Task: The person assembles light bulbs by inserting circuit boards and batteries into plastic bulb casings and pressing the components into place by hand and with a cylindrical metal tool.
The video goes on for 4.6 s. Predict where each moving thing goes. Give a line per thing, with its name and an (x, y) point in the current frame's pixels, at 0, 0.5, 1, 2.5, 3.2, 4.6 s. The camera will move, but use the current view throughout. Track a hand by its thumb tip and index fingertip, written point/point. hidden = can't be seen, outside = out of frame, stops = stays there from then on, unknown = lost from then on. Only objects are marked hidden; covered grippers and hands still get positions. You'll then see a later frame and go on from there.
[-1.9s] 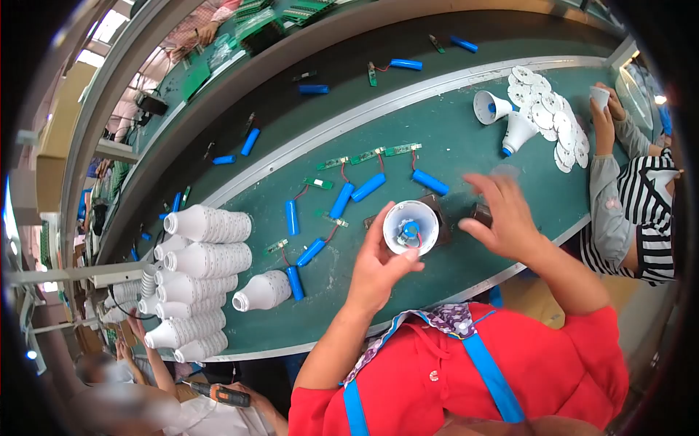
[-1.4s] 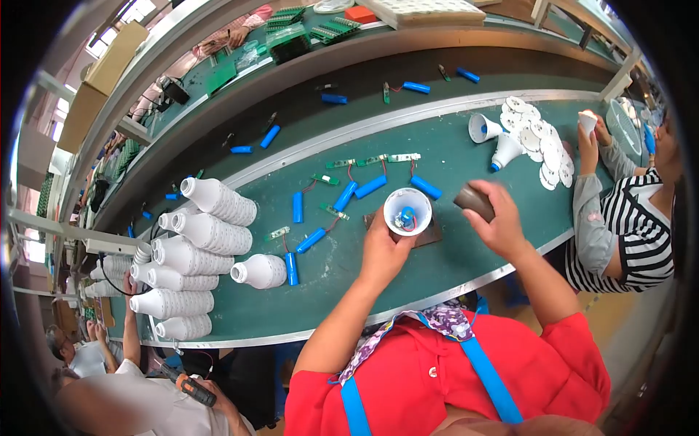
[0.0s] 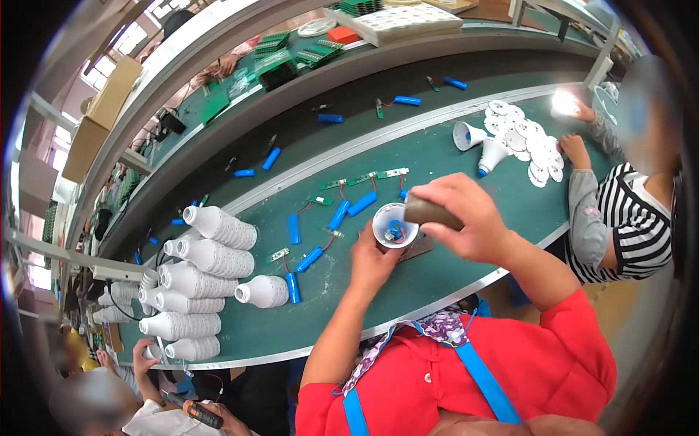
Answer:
white bulb casing: (394, 226) (401, 228) (360, 195) (393, 228) (392, 230) (459, 175)
cylindrical metal tool: (433, 211) (449, 200) (448, 225) (448, 209) (415, 210) (471, 219)
left hand: (406, 241)/(390, 217) (401, 241)/(392, 219) (373, 200)/(374, 184) (400, 242)/(385, 219) (402, 241)/(385, 219) (476, 191)/(465, 171)
right hand: (431, 224)/(420, 190) (446, 214)/(444, 181) (452, 235)/(451, 209) (451, 224)/(447, 189) (425, 226)/(412, 189) (489, 233)/(493, 204)

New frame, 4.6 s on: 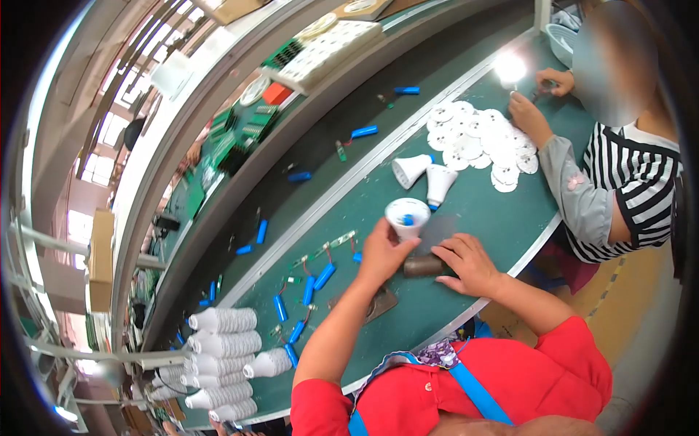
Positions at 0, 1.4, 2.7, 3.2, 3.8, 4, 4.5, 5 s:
white bulb casing: (407, 218) (412, 178) stops
white bulb casing: (264, 365) (264, 365) (264, 365) (264, 365) (264, 365) (264, 365) (264, 365) (249, 372)
blue battery with circuit board: (406, 90) (392, 91) (426, 205) (453, 243) (363, 331) (358, 355) (362, 370) (364, 369)
blue battery with circuit board: (364, 132) (337, 165) (366, 224) stops
blue battery with circuit board: (299, 177) (299, 177) (330, 191) (347, 223) stops
left hand: (417, 241)/(403, 221) (330, 176)/(331, 172) (325, 199)/(318, 187) (330, 229)/(319, 216) (339, 333)/(349, 318) (326, 358)/(327, 349) (270, 385)/(254, 385) (241, 376)/(232, 370)
right hand: (445, 279)/(438, 251) (390, 95)/(387, 92) (399, 181)/(398, 195) (429, 215)/(424, 228) (359, 340)/(362, 339) (348, 363)/(348, 360) (335, 367)/(336, 362) (338, 365)/(337, 359)

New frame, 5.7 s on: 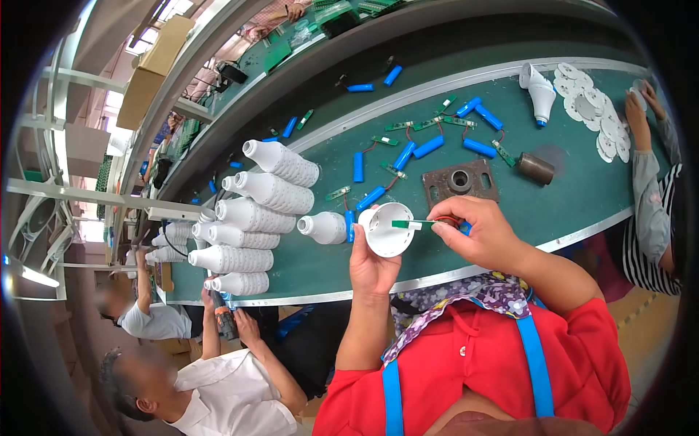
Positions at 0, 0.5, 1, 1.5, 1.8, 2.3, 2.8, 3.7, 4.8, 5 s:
white bulb casing: (387, 229) (386, 225) (421, 271) (397, 246) (409, 235) (419, 241) (430, 245) stops
blue battery with circuit board: (461, 227) (443, 225) (438, 229) (475, 239) (469, 255) (440, 247) (464, 271) (463, 268) (456, 272) (455, 274)
left hand: (352, 228)/(371, 208) (355, 230)/(368, 207) (411, 233)/(420, 228) (357, 222)/(380, 215) (372, 221)/(384, 210) (399, 236)/(403, 226) (420, 257)/(413, 229) (420, 260)/(412, 234) stops
right hand: (438, 232)/(436, 220) (447, 225)/(447, 218) (445, 231)/(438, 221) (457, 222)/(450, 229) (457, 229)/(450, 229) (446, 249)/(444, 246) (443, 243)/(444, 246) (443, 242)/(439, 244) (438, 244)/(431, 245) (439, 246)/(433, 247)

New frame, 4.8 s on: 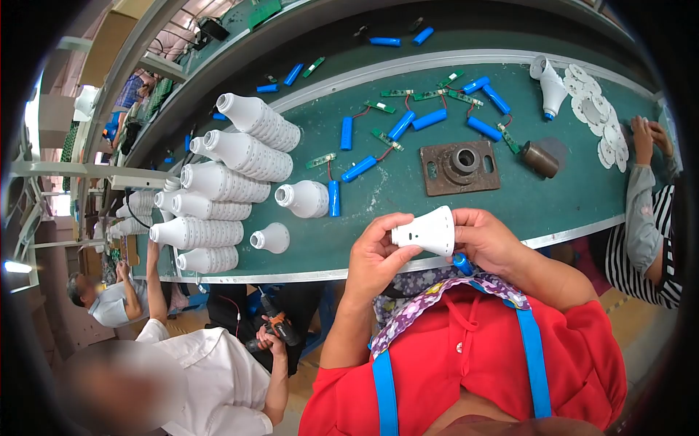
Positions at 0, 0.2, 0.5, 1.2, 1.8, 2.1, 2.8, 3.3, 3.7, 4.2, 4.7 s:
white bulb casing: (427, 231) (427, 233) (429, 234) (429, 230) (430, 221) (415, 212) (421, 209) (430, 223) (421, 236) (430, 227) (471, 143)
blue battery with circuit board: (462, 263) (461, 264) (462, 262) (462, 257) (459, 241) (457, 233) (471, 186) (465, 233) (444, 241) (447, 222) (482, 149)
left hand: (416, 249)/(409, 219) (418, 250)/(409, 219) (417, 252)/(411, 219) (418, 247)/(408, 219) (408, 236)/(414, 228) (387, 225)/(387, 206) (397, 228)/(401, 217) (408, 237)/(413, 223) (401, 240)/(398, 228) (414, 226)/(414, 207) (460, 150)/(464, 145)
right hand: (444, 230)/(435, 230) (445, 232)/(437, 232) (448, 233)/(437, 232) (444, 231)/(429, 226) (444, 233)/(440, 218) (468, 211)/(457, 217) (470, 212)/(471, 188) (469, 246)/(461, 222) (455, 265)/(454, 242) (467, 253)/(465, 226) (504, 168)/(505, 164)

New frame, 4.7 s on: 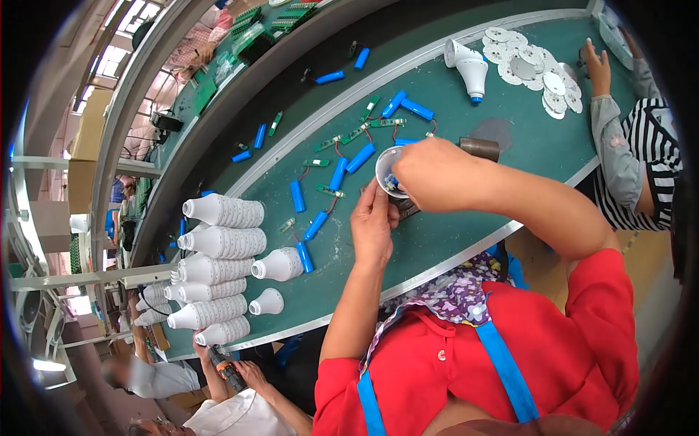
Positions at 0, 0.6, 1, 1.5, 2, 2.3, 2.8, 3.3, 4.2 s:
cylindrical metal tool: (479, 149) (479, 149) (479, 149) (479, 149) (479, 149) (479, 149) (474, 147) (391, 174) (410, 140)
white bulb casing: (391, 172) (379, 182) (392, 185) (391, 185) (393, 184) (394, 182) (393, 178) stops
left hand: (380, 186)/(387, 176) (381, 175)/(381, 165) (382, 178)/(380, 169) (381, 177)/(380, 168) (380, 176)/(383, 166) (381, 178)/(383, 167) (409, 196)/(386, 171) (405, 195)/(387, 175) (404, 194)/(383, 170)
right hand: (419, 189)/(420, 184) (395, 188)/(387, 177) (405, 153)/(402, 145) (386, 174)/(379, 166) (385, 175)/(376, 171) (384, 175)/(377, 173) (483, 163)/(472, 132) (407, 196)/(376, 159) (419, 166)/(393, 118)

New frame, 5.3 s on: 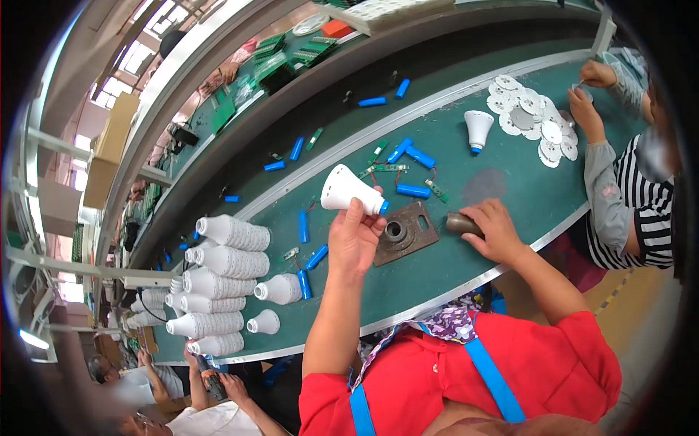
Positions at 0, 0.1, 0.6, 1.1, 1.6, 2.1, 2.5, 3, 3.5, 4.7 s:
white bulb casing: (477, 129) (477, 129) (515, 139) (524, 147) stops
white bulb casing: (351, 192) (380, 179) (479, 125) stops
white bulb casing: (278, 289) (278, 289) (278, 289) (278, 289) (278, 289) (278, 289) (277, 287) (291, 300) (379, 297) (386, 297)
blue battery with circuit board: (402, 88) (402, 88) (402, 88) (407, 90) (418, 175) (429, 249) (428, 290) (414, 298) (424, 315) (426, 316)
left hand: (351, 199)/(364, 188) (386, 184)/(394, 177) (510, 151)/(497, 134) (415, 90)/(403, 87) (405, 170)/(415, 149) (332, 310)/(317, 297) (273, 289)/(257, 280) (276, 307)/(264, 291) (377, 310)/(349, 280) (384, 310)/(365, 289)
right hand: (469, 234)/(467, 211) (474, 230)/(473, 207) (519, 160)/(523, 148) (531, 149)/(534, 134) (465, 152)/(454, 152) (415, 240)/(404, 241) (401, 266)/(398, 274) (376, 284)/(373, 288) (387, 298)/(380, 304) (393, 302)/(387, 308)

